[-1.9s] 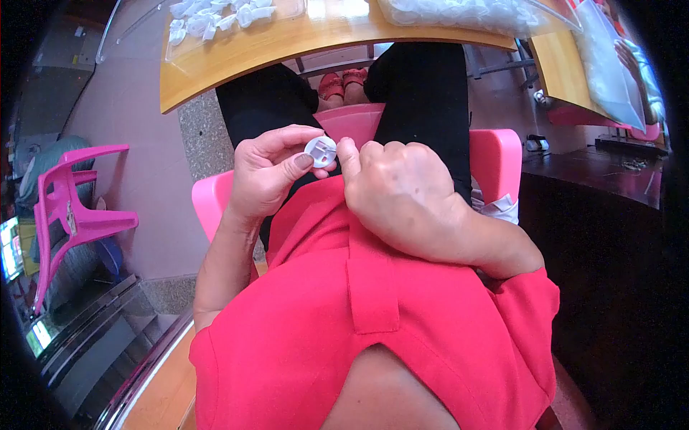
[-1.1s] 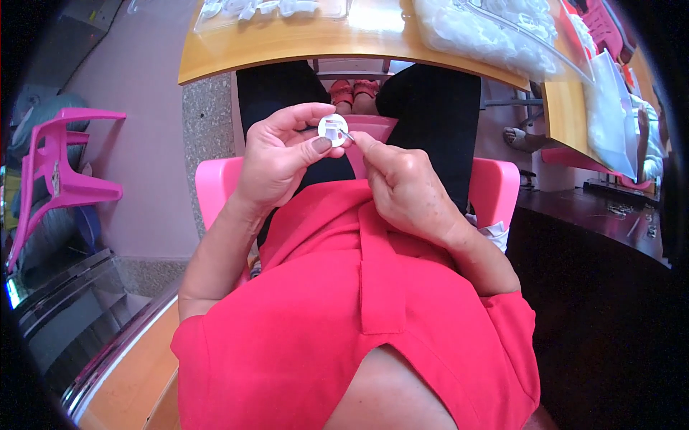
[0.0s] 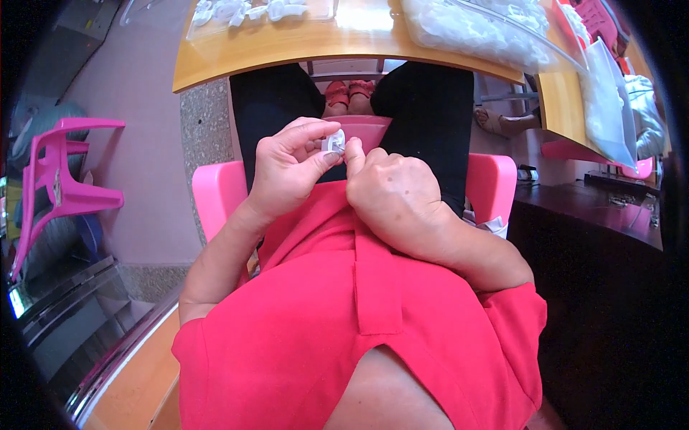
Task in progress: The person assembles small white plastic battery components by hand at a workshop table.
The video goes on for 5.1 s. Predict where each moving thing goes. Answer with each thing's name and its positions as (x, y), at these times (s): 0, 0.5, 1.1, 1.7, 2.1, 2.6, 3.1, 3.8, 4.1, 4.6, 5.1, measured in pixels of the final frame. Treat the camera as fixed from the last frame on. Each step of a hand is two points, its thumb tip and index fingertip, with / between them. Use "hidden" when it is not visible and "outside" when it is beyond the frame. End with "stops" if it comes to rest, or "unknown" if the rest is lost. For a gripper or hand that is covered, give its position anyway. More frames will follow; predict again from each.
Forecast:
small metal blade tool: (340, 154) (345, 160) (357, 146) (351, 161) (344, 137) (371, 137) (373, 128) (387, 109) (360, 124) (337, 157) (337, 155)
round white plastic component: (334, 142) (339, 147) (336, 142) (343, 154) (321, 118) hidden hidden hidden hidden hidden hidden
round white plastic component: hidden hidden hidden hidden hidden hidden hidden (349, 62) (310, 113) (309, 146) (317, 146)
left hand: (338, 154)/(340, 129) (341, 150)/(344, 134) (317, 139)/(336, 123) (336, 151)/(350, 141) (313, 123)/(320, 109) outside outside (319, 49)/(354, 34) (287, 114)/(307, 84) (294, 164)/(306, 116) (302, 165)/(312, 122)
right hand: (371, 171)/(364, 146) (376, 167)/(359, 140) (399, 173)/(374, 135) (388, 174)/(375, 146) (386, 161)/(375, 129) (391, 154)/(389, 145) (389, 149)/(390, 151) (405, 123)/(392, 115) (387, 147)/(367, 122) (369, 188)/(343, 146) (371, 190)/(346, 144)

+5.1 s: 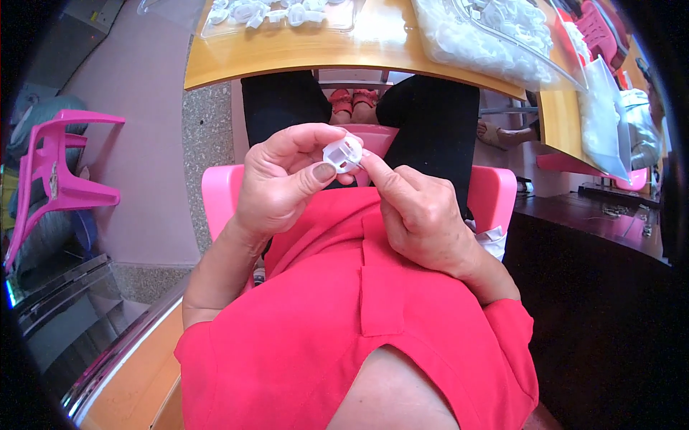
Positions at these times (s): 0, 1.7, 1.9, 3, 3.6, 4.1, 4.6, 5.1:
small metal blade tool: (357, 164) (359, 152) (359, 153) (352, 150) (352, 150) (351, 142) (350, 145) (351, 138)
round white plastic component: (342, 155) (347, 153) (347, 154) (343, 147) (342, 147) (342, 139) (342, 144) (337, 134)
left hand: (327, 173)/(338, 131) (340, 165)/(345, 134) (342, 167)/(346, 135) (335, 161)/(338, 130) (339, 160)/(340, 132) (338, 152)/(338, 122) (337, 156)/(340, 129) (336, 149)/(340, 114)
right hand: (387, 199)/(368, 155) (394, 184)/(372, 144) (394, 185)/(372, 146) (385, 186)/(378, 157) (376, 179)/(377, 162) (379, 175)/(377, 156) (381, 176)/(375, 155) (372, 175)/(366, 146)

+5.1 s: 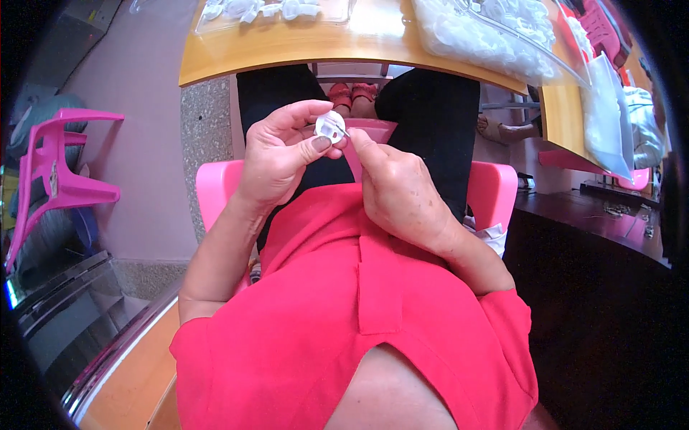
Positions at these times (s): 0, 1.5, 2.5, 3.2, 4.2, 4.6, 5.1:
small metal blade tool: (344, 132) (332, 146) (346, 148) (375, 140) (382, 134) (373, 106) (355, 116)
round white plastic component: hidden hidden hidden hidden (470, 17) (347, 135) (338, 146)
left hand: (328, 143)/(332, 107) (331, 147)/(329, 121) (317, 147)/(330, 117) outside outside (346, 136)/(362, 113) (330, 150)/(340, 129)
right hand: (367, 170)/(361, 140) (357, 167)/(345, 134) (381, 180)/(368, 148) (398, 170)/(388, 150) (403, 159)/(391, 141) (375, 143)/(367, 109) (355, 150)/(347, 132)

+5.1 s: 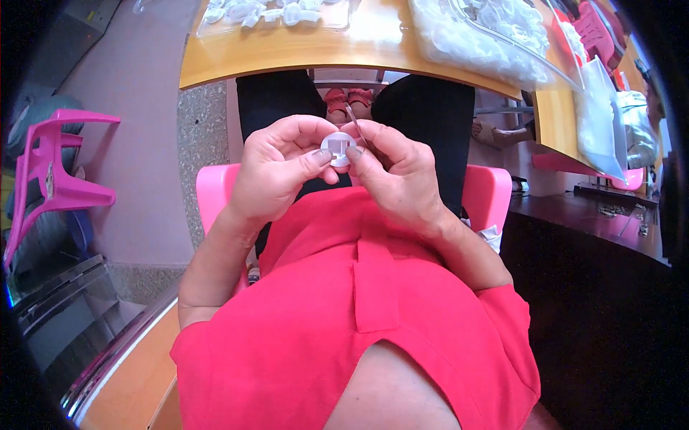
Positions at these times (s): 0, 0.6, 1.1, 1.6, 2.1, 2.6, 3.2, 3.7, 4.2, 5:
small metal blade tool: (354, 120) (353, 158) (353, 159) (355, 151) (355, 149) (354, 152) (359, 164) (352, 152) (350, 146) (345, 154)
round white plastic component: (338, 149) (338, 149) (337, 150) (340, 148) (342, 146) (342, 152) (349, 167) (340, 150) (333, 142) (336, 144)
left hand: (331, 153)/(340, 132) (333, 165)/(338, 119) (332, 164)/(341, 122) (338, 163)/(343, 127) (340, 162)/(342, 128) (342, 168)/(344, 134) (347, 180)/(356, 152) (342, 169)/(351, 134) (337, 163)/(334, 122) (343, 161)/(339, 125)
right hand: (354, 153)/(347, 135) (379, 189)/(361, 146) (378, 186)/(361, 148) (378, 187)/(362, 140) (385, 185)/(372, 144) (379, 180)/(367, 145) (390, 181)/(384, 161) (383, 181)/(373, 166) (370, 173)/(356, 152) (362, 179)/(354, 163)

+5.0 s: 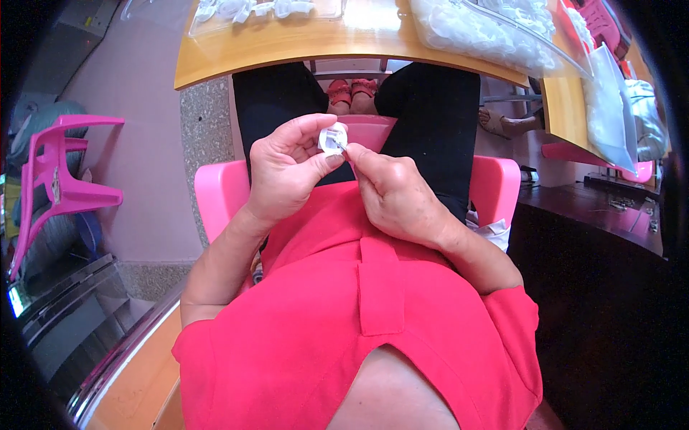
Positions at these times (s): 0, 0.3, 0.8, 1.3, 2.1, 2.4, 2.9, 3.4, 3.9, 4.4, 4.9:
small metal blade tool: (342, 148) (342, 150) (339, 152) (355, 146) (349, 154) (349, 161) (349, 164) (356, 147) (352, 140) stops
round white plastic component: (333, 139) (334, 145) (332, 143) (340, 145) (340, 149) (343, 153) (343, 161) (335, 138) (340, 139) (339, 140) (339, 135)
left hand: (340, 157)/(335, 119) (338, 162)/(341, 130) (338, 157)/(342, 130) (335, 160)/(344, 123) (329, 151)/(347, 125) (333, 156)/(349, 132) (334, 158)/(350, 142) (321, 138)/(340, 120) (331, 146)/(339, 120) (330, 150)/(338, 125) (327, 142)/(338, 121)
right hand: (361, 174)/(352, 158) (367, 180)/(361, 163) (365, 175)/(362, 152) (390, 178)/(370, 150) (384, 177)/(374, 144) (380, 183)/(378, 154) (374, 181)/(380, 171) (390, 178)/(382, 152) (377, 170)/(378, 154) (376, 169)/(376, 154) (379, 168)/(376, 146)

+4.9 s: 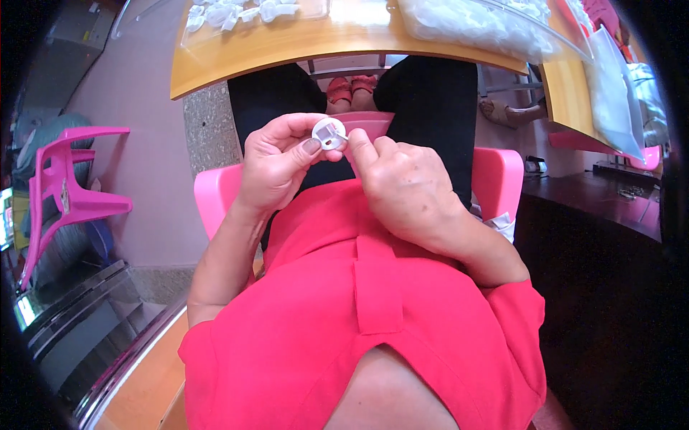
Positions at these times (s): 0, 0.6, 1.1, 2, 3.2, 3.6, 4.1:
small metal blade tool: (342, 138) (338, 142) (337, 146) (370, 122) (365, 137) (374, 127) (333, 97)
round white plastic component: (328, 134) (329, 136) (331, 141) outside hidden hidden hidden
round white plastic component: hidden hidden hidden hidden outside (338, 31) (305, 115)
left hand: (316, 142)/(326, 121) (317, 145)/(327, 120) (325, 150)/(332, 128) outside outside (285, 30)/outside (293, 139)/(297, 96)
right hand: (371, 165)/(367, 143) (370, 166)/(366, 153) (372, 171)/(363, 153) (391, 156)/(390, 139) (382, 156)/(380, 151) (396, 146)/(389, 142) (333, 124)/(318, 121)

